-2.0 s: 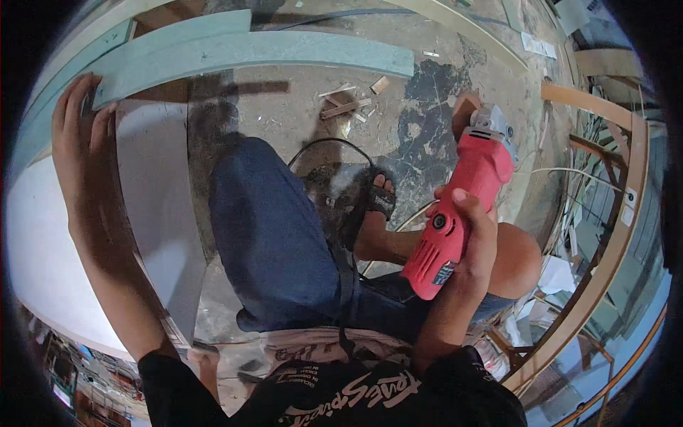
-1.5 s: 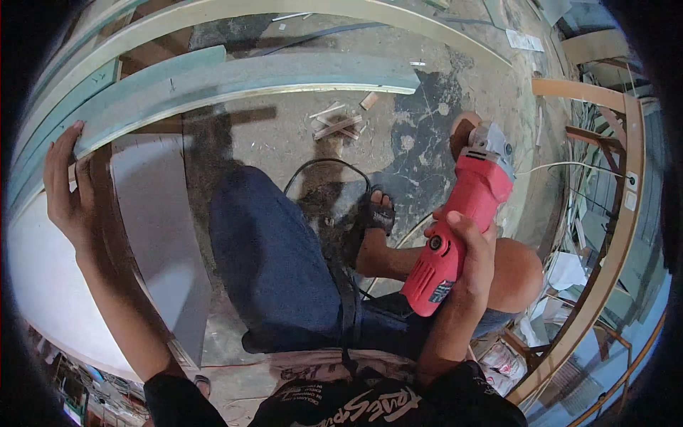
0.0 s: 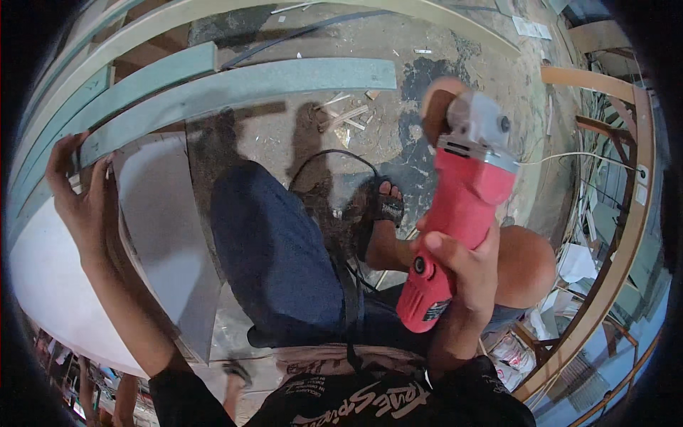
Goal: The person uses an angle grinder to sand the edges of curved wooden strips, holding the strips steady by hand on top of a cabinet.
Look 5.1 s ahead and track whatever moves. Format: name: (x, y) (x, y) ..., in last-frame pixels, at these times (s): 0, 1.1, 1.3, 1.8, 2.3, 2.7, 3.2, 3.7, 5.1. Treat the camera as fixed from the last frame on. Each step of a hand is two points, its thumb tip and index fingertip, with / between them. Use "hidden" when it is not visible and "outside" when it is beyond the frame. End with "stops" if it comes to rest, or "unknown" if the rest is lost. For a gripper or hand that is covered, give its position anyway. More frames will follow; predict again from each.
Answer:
red angle grinder: (461, 203) (425, 197) (424, 198) (424, 198) (476, 221) (385, 226) (368, 222) (358, 223) (364, 224)
long green wooden strip: (133, 123) (115, 129) (117, 128) (113, 131) (99, 143) (99, 142) (96, 143) stops
left hand: (101, 153)/(70, 134) (108, 144)/(80, 122) (109, 144)/(82, 123) (108, 140)/(82, 122) (125, 159)/(83, 121) (98, 153)/(75, 135) stops
right hand: (426, 229)/(439, 205) (388, 221)/(406, 193) (387, 222)/(402, 196) (391, 224)/(406, 193) (449, 232)/(455, 204) (351, 263)/(364, 217) (334, 256)/(350, 207) (326, 257)/(340, 206) (326, 256)/(343, 212)

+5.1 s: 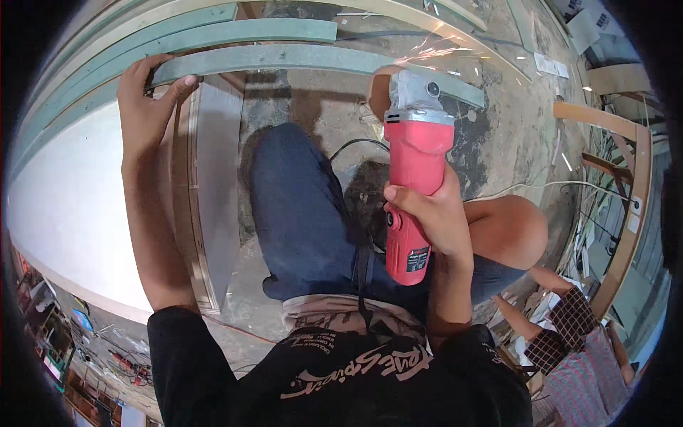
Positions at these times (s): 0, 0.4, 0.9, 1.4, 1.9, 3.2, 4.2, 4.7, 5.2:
red angle grinder: (416, 169) (414, 168) (413, 166) (415, 167) (421, 166) (445, 167) (476, 155) (430, 142) (428, 140)
right hand: (387, 187)/(401, 161) (386, 187)/(399, 161) (386, 187)/(399, 162) (387, 188)/(399, 167) (393, 185)/(405, 166) (421, 193)/(427, 175) (460, 171)/(461, 155) (402, 151)/(415, 139) (398, 151)/(410, 136)

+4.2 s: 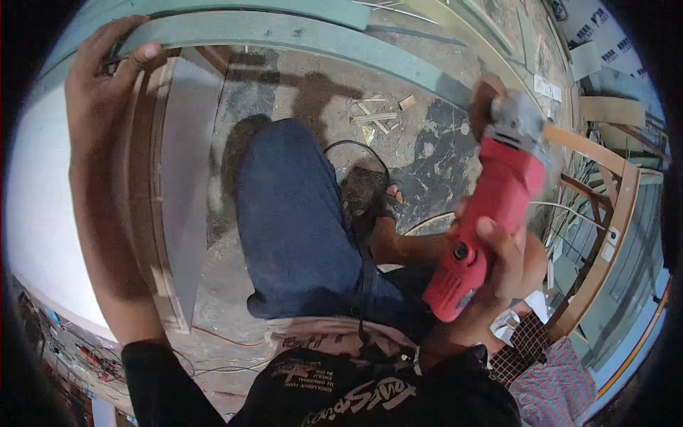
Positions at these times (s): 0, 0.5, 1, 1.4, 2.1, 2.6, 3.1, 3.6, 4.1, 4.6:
red angle grinder: (496, 197) (450, 174) (450, 174) (464, 194) (430, 199) (430, 197) (429, 196) (427, 198) (422, 200) (482, 192)
long green wooden strip: (149, 34) (164, 32) (161, 34) (153, 32) (157, 34) (155, 33) (157, 33) (159, 34) (158, 35) (151, 41)
left hand: (151, 43)/(134, 19) (160, 42)/(145, 15) (162, 44)/(148, 17) (162, 42)/(147, 14) (159, 44)/(144, 16) (159, 42)/(146, 16) (159, 43)/(144, 17) (157, 44)/(143, 16) (159, 44)/(144, 17) (164, 49)/(146, 20)
right hand: (481, 217)/(475, 190) (419, 183)/(431, 166) (417, 184)/(429, 165) (439, 207)/(444, 186) (398, 220)/(405, 196) (397, 220)/(403, 195) (396, 218)/(403, 195) (395, 217)/(405, 198) (391, 218)/(401, 199) (460, 204)/(460, 180)

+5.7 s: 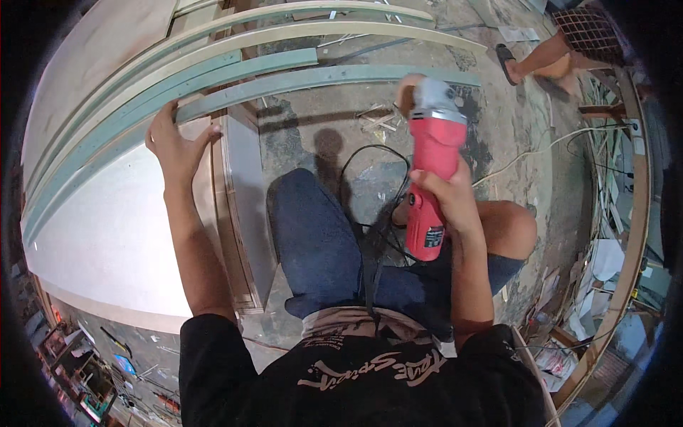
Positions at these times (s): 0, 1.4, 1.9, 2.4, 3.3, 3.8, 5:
red angle grinder: (434, 160) (379, 145) (378, 146) (376, 146) (373, 146) (371, 145) (364, 148)
left hand: (221, 120)/(181, 93) (208, 112)/(188, 98) stops
right hand: (417, 168)/(424, 152) (357, 148)/(364, 140) (357, 146)/(363, 141) (355, 146)/(360, 142) (351, 146)/(357, 140) (350, 146)/(355, 139) (344, 149)/(351, 140)

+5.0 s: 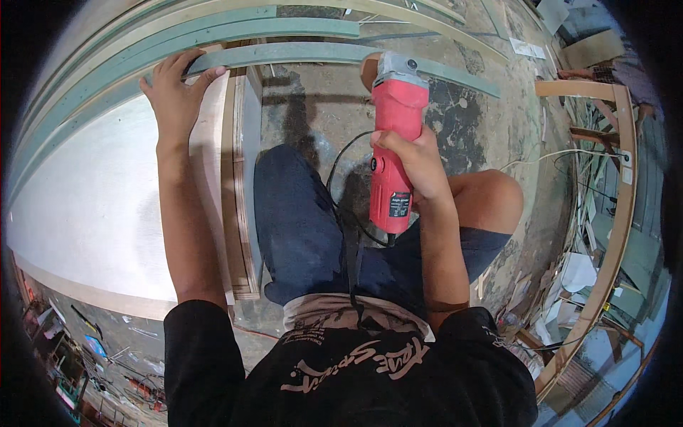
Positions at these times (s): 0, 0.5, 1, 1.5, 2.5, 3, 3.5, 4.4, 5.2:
red angle grinder: (397, 132) (410, 135) (412, 134) (475, 160) (474, 161) (451, 150) (411, 148) (398, 142) (397, 141)
long green wooden strip: (217, 60) (216, 59) (217, 59) (223, 60) (207, 71) (202, 75) (222, 70) (204, 73) (204, 73)
left hand: (222, 66)/(203, 50) (222, 68)/(203, 51) (222, 68)/(203, 50) (220, 69)/(203, 50) (157, 92)/(145, 75) (158, 94)/(145, 77) (211, 82)/(197, 61) (107, 94)/(116, 90) (111, 98)/(121, 88)
right hand: (378, 130)/(382, 123) (391, 135)/(394, 128) (395, 133)/(399, 127) (468, 146)/(460, 150) (466, 150)/(459, 154) (441, 149)/(437, 149) (392, 154)/(399, 142) (376, 150)/(383, 133) (376, 147)/(385, 132)

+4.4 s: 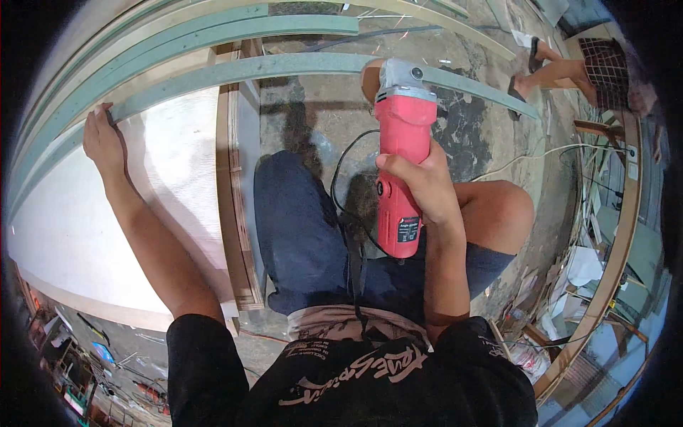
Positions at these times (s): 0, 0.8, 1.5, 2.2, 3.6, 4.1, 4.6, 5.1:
red angle grinder: (403, 147) (402, 146) (398, 148) (392, 148) (401, 146) (386, 144) (443, 153) (428, 158)
left hand: (99, 107)/(108, 101) (103, 110)/(113, 100) (163, 98)/(155, 77) (187, 88)/(177, 67) (188, 88)/(179, 67) (188, 87)/(179, 67) (189, 88)/(179, 68) (220, 74)/(203, 48)
right hand: (380, 156)/(387, 137) (380, 154)/(389, 136) (375, 159)/(383, 137) (369, 160)/(379, 139) (378, 154)/(387, 139) (365, 158)/(373, 139) (423, 157)/(431, 144) (407, 165)/(417, 146)

